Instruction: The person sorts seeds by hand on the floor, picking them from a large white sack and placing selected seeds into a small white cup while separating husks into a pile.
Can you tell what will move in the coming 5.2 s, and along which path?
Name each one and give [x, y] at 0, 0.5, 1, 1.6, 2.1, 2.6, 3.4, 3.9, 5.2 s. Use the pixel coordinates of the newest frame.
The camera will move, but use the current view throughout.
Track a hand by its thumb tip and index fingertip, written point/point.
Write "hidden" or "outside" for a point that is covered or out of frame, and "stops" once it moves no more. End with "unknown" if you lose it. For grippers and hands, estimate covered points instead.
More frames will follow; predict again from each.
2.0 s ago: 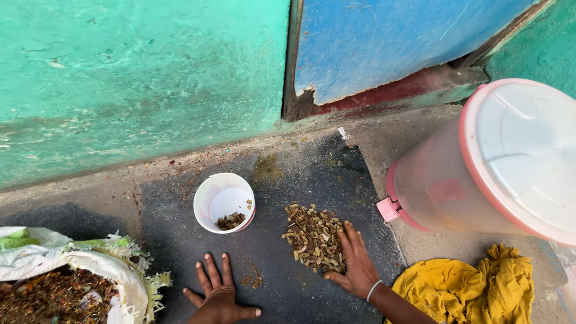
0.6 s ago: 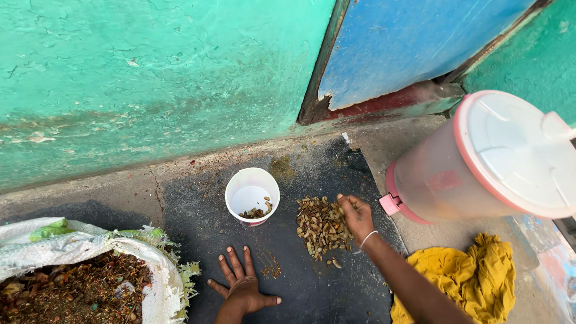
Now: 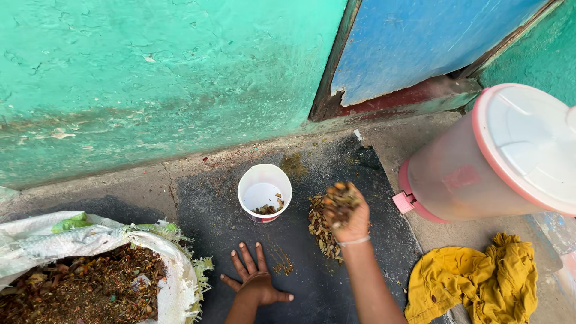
pile of brown seed pods: [331, 218] [338, 219] [338, 219] [333, 223] [329, 223] [329, 223] [327, 220] [331, 218] [331, 231]
yellow cloth: [474, 281] [474, 281] [474, 281] [474, 281] [474, 281] [474, 275] [488, 281] stops
right hand: [352, 185]/[340, 188] [266, 170]/[258, 171] [339, 213]/[346, 204] [355, 207]/[362, 196] [365, 249]/[382, 240] [383, 259]/[402, 252] [332, 235]/[357, 221] [293, 250]/[293, 228] [349, 205]/[340, 209]

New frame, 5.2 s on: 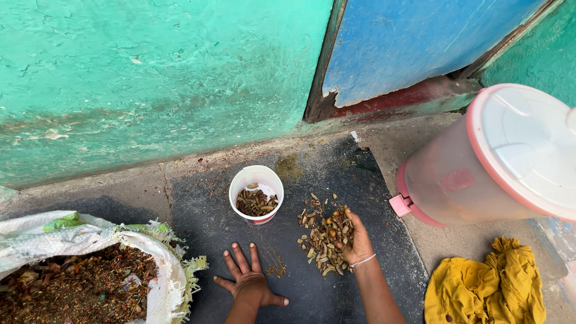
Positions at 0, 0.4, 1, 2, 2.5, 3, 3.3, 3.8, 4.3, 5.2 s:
pile of brown seed pods: [329, 236] [330, 238] [336, 232] [325, 239] [335, 242] [325, 242] [321, 238] [316, 238] [312, 232] [311, 232]
right hand: [348, 209]/[339, 214] [348, 212]/[335, 217] [243, 189]/[244, 185] [343, 226]/[355, 207] [293, 216]/[303, 197] [337, 252]/[347, 237] [327, 235]/[346, 221] [330, 213]/[341, 197] [299, 273]/[305, 243] [302, 249]/[310, 227]

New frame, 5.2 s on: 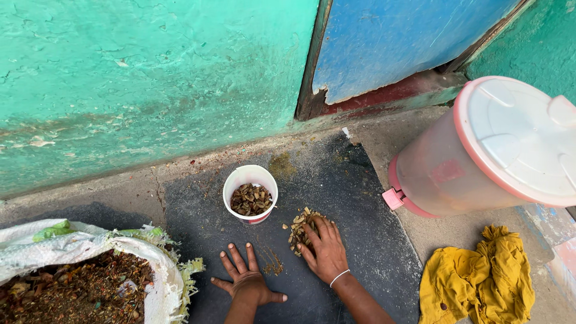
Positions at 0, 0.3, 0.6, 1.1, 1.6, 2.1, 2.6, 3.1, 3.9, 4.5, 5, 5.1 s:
pile of brown seed pods: [306, 229] [308, 229] [312, 226] [309, 235] [319, 231] [319, 231] [312, 235] [308, 228] [322, 231] [308, 233] [313, 244] [315, 243]
left hand: [286, 300]/[245, 245] [286, 300]/[245, 245] [286, 300]/[245, 245] [285, 299]/[245, 244] [286, 300]/[246, 244] [259, 258]/[246, 239] [279, 283]/[236, 245] [276, 311]/[233, 258] stops
right hand: [297, 246]/[304, 223] [282, 250]/[288, 222] [293, 234]/[297, 226] [303, 207]/[311, 210] [233, 187]/[235, 182] [339, 236]/[348, 227] [333, 243]/[346, 233] [310, 237]/[328, 216] [288, 229]/[285, 214] [290, 234]/[306, 206] [323, 235]/[326, 233] [325, 243]/[332, 238]

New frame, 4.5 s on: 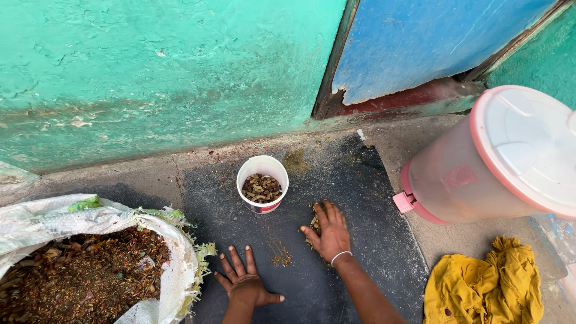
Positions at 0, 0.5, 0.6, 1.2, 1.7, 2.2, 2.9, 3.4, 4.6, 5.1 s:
pile of brown seed pods: [318, 229] [321, 240] [324, 239] [319, 228] [330, 233] [305, 195] [323, 234] [317, 230] [311, 225] [319, 229]
right hand: [301, 228]/[317, 203] [332, 232]/[335, 230] [334, 239]/[341, 235] [309, 240]/[317, 224] [343, 203]/[341, 216] [304, 172]/[304, 188] [346, 220]/[349, 215] [308, 239]/[329, 217] [293, 245]/[303, 217] [315, 216]/[319, 213]

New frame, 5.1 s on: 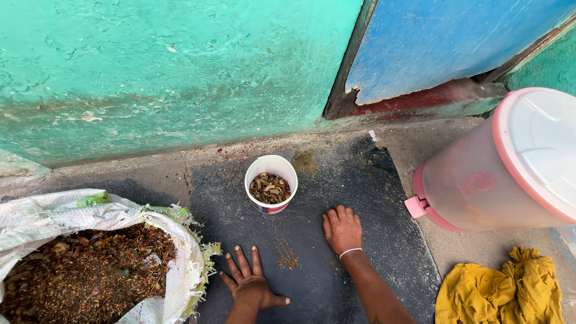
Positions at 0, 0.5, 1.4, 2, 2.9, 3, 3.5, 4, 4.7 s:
pile of brown seed pods: [331, 233] [339, 237] [341, 241] [341, 241] [341, 241] [341, 241] [341, 241] [341, 241] [314, 243]
right hand: [325, 218]/[330, 215] [339, 218]/[344, 227] [261, 163]/[269, 169] [364, 245]/[381, 235] [353, 229]/[356, 221] [353, 228]/[354, 224] [332, 230]/[333, 224] [350, 226]/[348, 226] [326, 223]/[327, 219]

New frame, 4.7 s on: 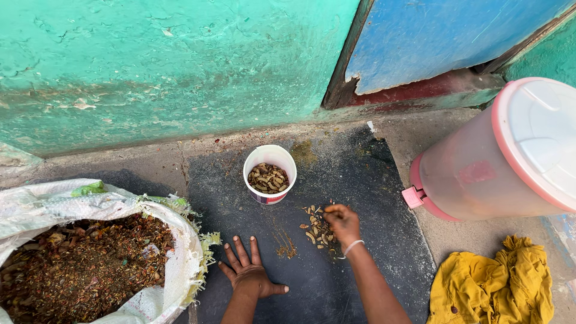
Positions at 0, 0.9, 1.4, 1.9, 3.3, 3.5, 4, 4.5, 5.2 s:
pile of brown seed pods: [320, 228] [307, 225] [313, 233] [319, 234] [320, 234] [322, 236] [322, 235] [322, 238] [317, 237]
right hand: [325, 214]/[325, 211] [305, 215]/[310, 214] [325, 217]/[323, 216] [321, 218]/[322, 218] [326, 234]/[329, 235] [322, 239]/[326, 239] [318, 241]/[322, 235] [321, 231]/[319, 228] [310, 242]/[315, 236]

